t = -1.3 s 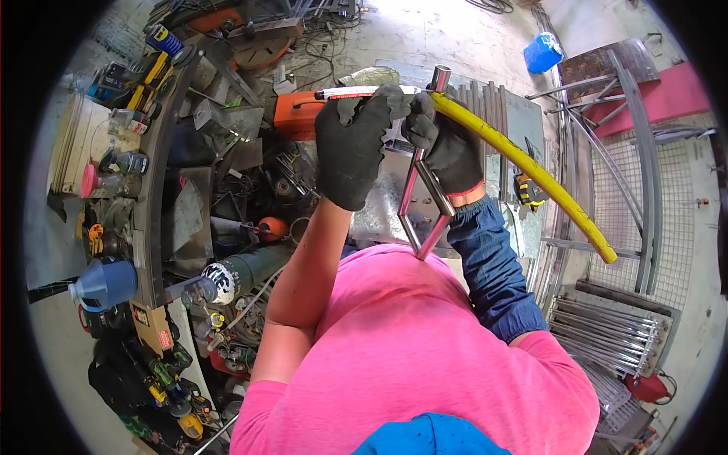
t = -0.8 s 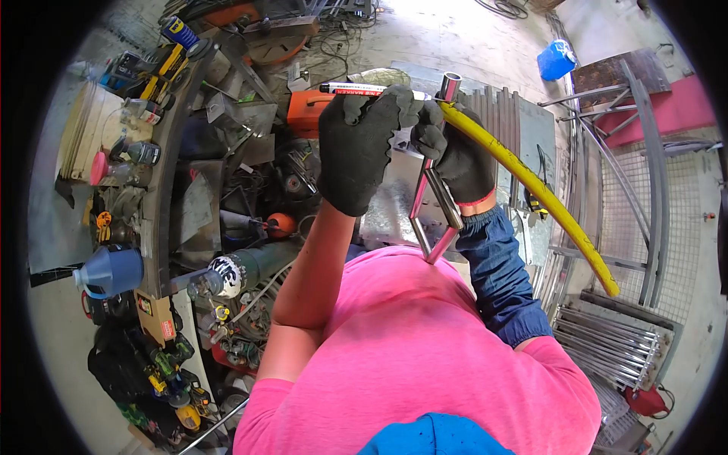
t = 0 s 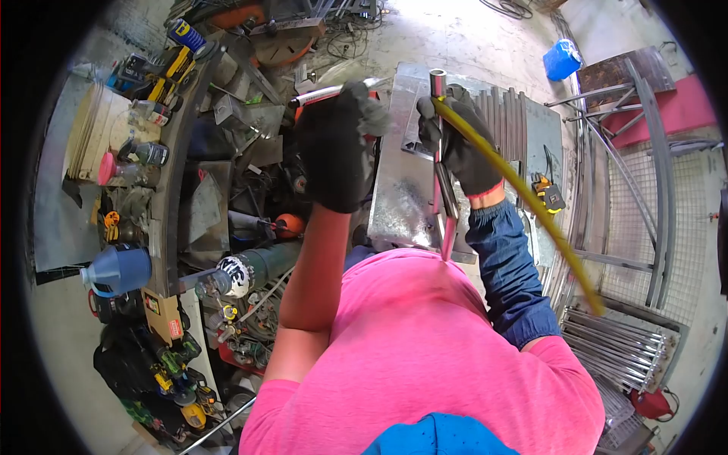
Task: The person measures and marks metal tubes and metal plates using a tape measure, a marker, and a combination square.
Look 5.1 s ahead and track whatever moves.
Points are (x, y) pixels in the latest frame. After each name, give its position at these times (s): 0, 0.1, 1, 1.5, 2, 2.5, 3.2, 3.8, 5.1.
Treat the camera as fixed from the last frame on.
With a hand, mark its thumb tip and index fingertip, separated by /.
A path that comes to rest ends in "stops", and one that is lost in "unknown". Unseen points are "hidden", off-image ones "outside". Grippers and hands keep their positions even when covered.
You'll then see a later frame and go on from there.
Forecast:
white marker: (336, 91) (338, 107) (293, 232) (279, 199) (395, 161) (374, 137) (408, 154) (385, 150) (399, 197)
yellow ruler: (524, 193) (427, 195) (288, 233) (302, 169) (468, 209) (546, 190) (530, 195) stops
welded steel tube frame: (442, 176) (447, 170) (410, 201) (412, 207) stops
left hand: (362, 99)/(371, 96) (350, 115)/(354, 110) (292, 219)/(292, 221) (288, 197)/(290, 190) (408, 169)/(418, 149) (379, 149)/(380, 131) (405, 166)/(417, 161) (385, 168)/(382, 141) (404, 203)/(404, 199)
right hand: (453, 103)/(435, 112) (443, 96)/(439, 99) (361, 153)/(354, 155) (457, 159)/(450, 150) (500, 225)/(484, 221) (544, 240)/(544, 229) (539, 235)/(527, 223) (525, 171)/(528, 167) (452, 162)/(443, 153)

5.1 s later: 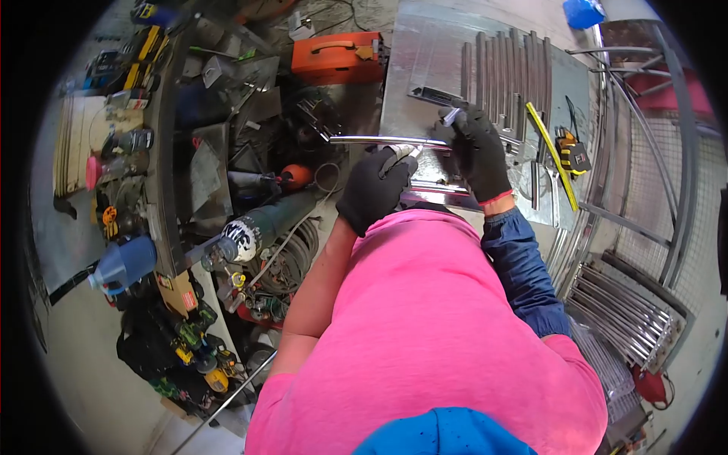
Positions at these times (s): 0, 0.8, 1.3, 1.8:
white marker: (404, 156) (407, 180) (422, 181) hidden
small marker cap: (450, 116) (475, 168) (480, 176) (456, 189)
left hand: (409, 163)/(410, 157) (416, 194)/(414, 187) (422, 190)/(418, 187) (449, 203)/(436, 194)
right hand: (466, 115)/(456, 103) (476, 171)/(468, 155) (468, 181)/(458, 164) (467, 197)/(457, 176)

